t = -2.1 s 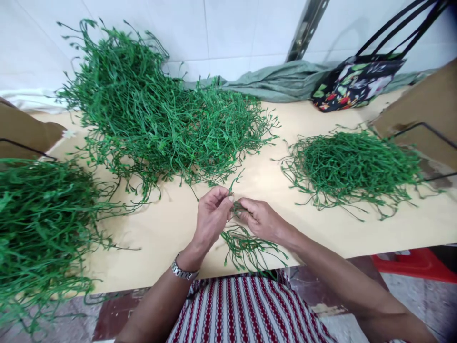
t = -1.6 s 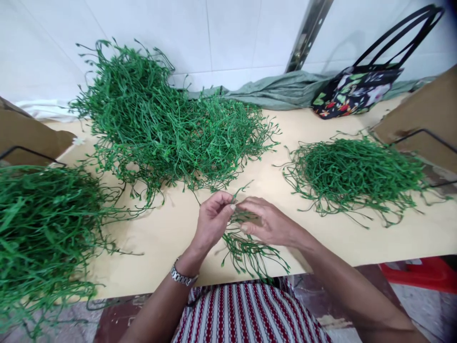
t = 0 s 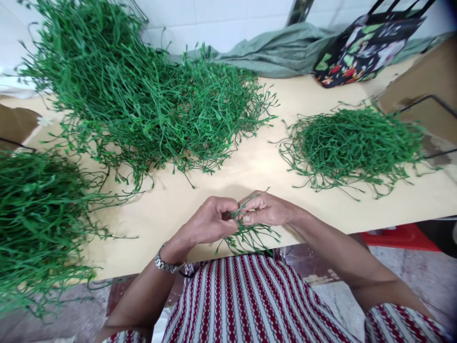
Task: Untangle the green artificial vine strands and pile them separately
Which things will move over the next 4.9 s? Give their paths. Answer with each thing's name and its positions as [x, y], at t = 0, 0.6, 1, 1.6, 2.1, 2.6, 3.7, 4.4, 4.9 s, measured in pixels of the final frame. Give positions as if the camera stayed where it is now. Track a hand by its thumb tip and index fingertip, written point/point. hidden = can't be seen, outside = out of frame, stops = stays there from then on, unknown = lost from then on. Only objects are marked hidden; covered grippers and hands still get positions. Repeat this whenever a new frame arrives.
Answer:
branched green artificial vine sprig: [241, 227] [239, 232] [237, 222] [237, 219] [229, 214] [231, 217] [232, 220] [231, 227] [228, 222]
small bunch of green vine strands: hidden hidden hidden hidden hidden [241, 194] [247, 201] [250, 207] [238, 205]
left hand: [234, 224]/[224, 223] [234, 230]/[232, 232] [239, 217]/[237, 215] [238, 203]/[235, 202] [225, 190]/[221, 194] [233, 193]/[229, 195] [238, 210]/[233, 204] [237, 220]/[232, 217] [232, 203]/[226, 201]
right hand: [243, 224]/[243, 227] [244, 228]/[241, 230] [255, 195]/[254, 203] [234, 205]/[237, 211] [245, 207]/[245, 217] [233, 201]/[232, 202] [231, 214]/[235, 210] [241, 212]/[244, 219] [225, 212]/[219, 204]

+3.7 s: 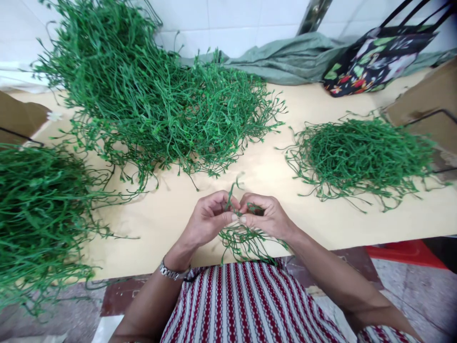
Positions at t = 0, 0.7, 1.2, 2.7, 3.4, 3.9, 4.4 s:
branched green artificial vine sprig: [237, 227] [236, 234] [233, 228] [231, 206] [232, 202] [230, 188] [232, 193]
small bunch of green vine strands: [253, 208] [256, 214] [244, 210] hidden hidden hidden hidden
left hand: [244, 216]/[239, 210] [244, 227]/[238, 224] [238, 209]/[232, 206] [223, 186]/[221, 189] [216, 182]/[218, 183] [209, 185]/[208, 185] [207, 191]/[211, 191]
right hand: [237, 220]/[241, 216] [247, 219]/[249, 226] [230, 217]/[224, 209] unknown

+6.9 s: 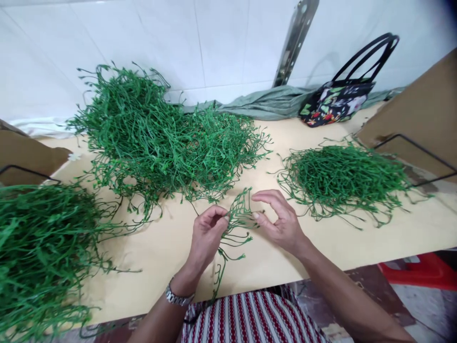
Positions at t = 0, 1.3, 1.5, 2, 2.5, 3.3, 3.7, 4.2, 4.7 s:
branched green artificial vine sprig: [230, 224] [237, 239] [236, 241] [237, 243] [241, 248] [233, 263] [235, 247] stops
small bunch of green vine strands: hidden hidden hidden hidden hidden [262, 242] [253, 219] [249, 231] [247, 232]
left hand: [228, 218]/[229, 218] [246, 224]/[243, 230] [246, 224]/[242, 229] [242, 228]/[245, 236] [243, 231]/[250, 235] [231, 246]/[235, 257] [240, 228]/[242, 229] [236, 234]/[241, 231] [235, 233]/[241, 234]
right hand: [255, 213]/[251, 202] [252, 221]/[245, 221] [251, 224]/[243, 224] [248, 228]/[246, 228] [249, 233]/[239, 222] [273, 237]/[269, 244] [246, 233]/[241, 217] [241, 237]/[243, 237] [242, 238]/[242, 239]

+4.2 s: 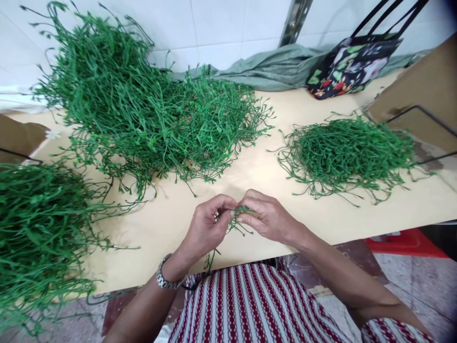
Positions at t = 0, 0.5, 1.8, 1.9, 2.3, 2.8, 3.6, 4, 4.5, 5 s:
branched green artificial vine sprig: [231, 223] [232, 223] [224, 240] [221, 234] [219, 221] [222, 220] [220, 223] [221, 234] [218, 223] [221, 215]
small bunch of green vine strands: [246, 210] [244, 211] [279, 192] [299, 159] hidden hidden hidden hidden hidden hidden
left hand: [232, 212]/[238, 210] [231, 211]/[237, 212] [221, 229]/[221, 240] [225, 219]/[226, 228] [223, 209]/[228, 205] [229, 205]/[228, 200] [222, 198]/[219, 200] [221, 198]/[215, 202] [226, 201]/[226, 204] [219, 204]/[220, 194]
right hand: [238, 215]/[239, 216] [238, 216]/[238, 218] [279, 192]/[278, 195] [301, 161]/[298, 161] [314, 146]/[317, 136] [237, 217]/[223, 182] [227, 210]/[227, 219] [234, 222]/[233, 230] [238, 199]/[230, 196] [224, 220]/[223, 216]

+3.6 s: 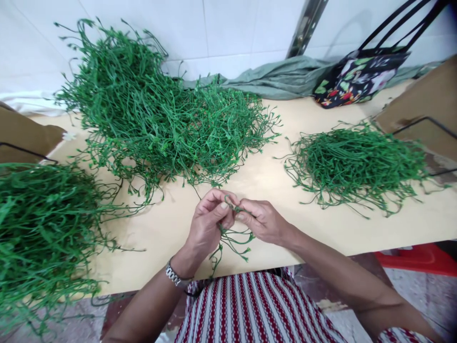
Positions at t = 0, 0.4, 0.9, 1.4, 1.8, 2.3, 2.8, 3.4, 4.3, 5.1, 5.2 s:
branched green artificial vine sprig: [228, 229] [230, 240] [226, 229] [229, 220] [227, 220] [228, 221] [229, 223] [228, 223] [221, 256] [213, 237] [213, 230]
small bunch of green vine strands: hidden hidden hidden hidden hidden hidden hidden hidden [249, 241] [262, 209] [262, 206]
left hand: [232, 204]/[228, 206] [231, 203]/[224, 207] [235, 207]/[235, 209] [228, 210]/[228, 200] [227, 222]/[230, 224] [228, 222]/[234, 221] [231, 217]/[230, 222] [227, 220]/[227, 231] [232, 253]/[212, 263] [221, 229]/[211, 242] [222, 225]/[212, 238]
right hand: [236, 216]/[235, 225] [243, 228]/[241, 237] [247, 205]/[238, 202] [232, 226]/[231, 222] [234, 223]/[230, 217] [234, 221]/[230, 220] [233, 217]/[237, 225] [235, 216]/[240, 225] [244, 249]/[256, 254] [256, 215]/[270, 220] [256, 214]/[266, 220]

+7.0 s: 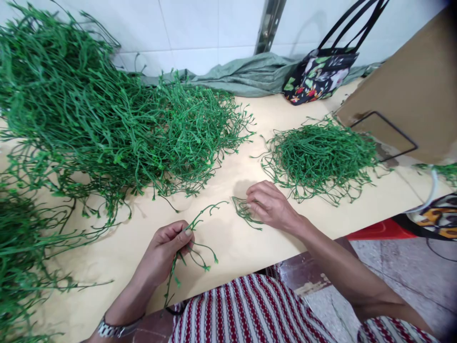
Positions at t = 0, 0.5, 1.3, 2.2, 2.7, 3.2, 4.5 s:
branched green artificial vine sprig: [186, 240] [187, 241] [190, 240] [191, 238] [195, 229] [200, 220] [207, 213]
small bunch of green vine strands: [246, 211] [247, 212] [250, 209] [253, 205] hidden hidden hidden
right hand: [251, 203]/[249, 204] [252, 213]/[246, 206] [253, 224]/[247, 195] [256, 210]/[248, 201] [346, 129]/[348, 118] [353, 127]/[358, 116] [212, 231]/[211, 219]

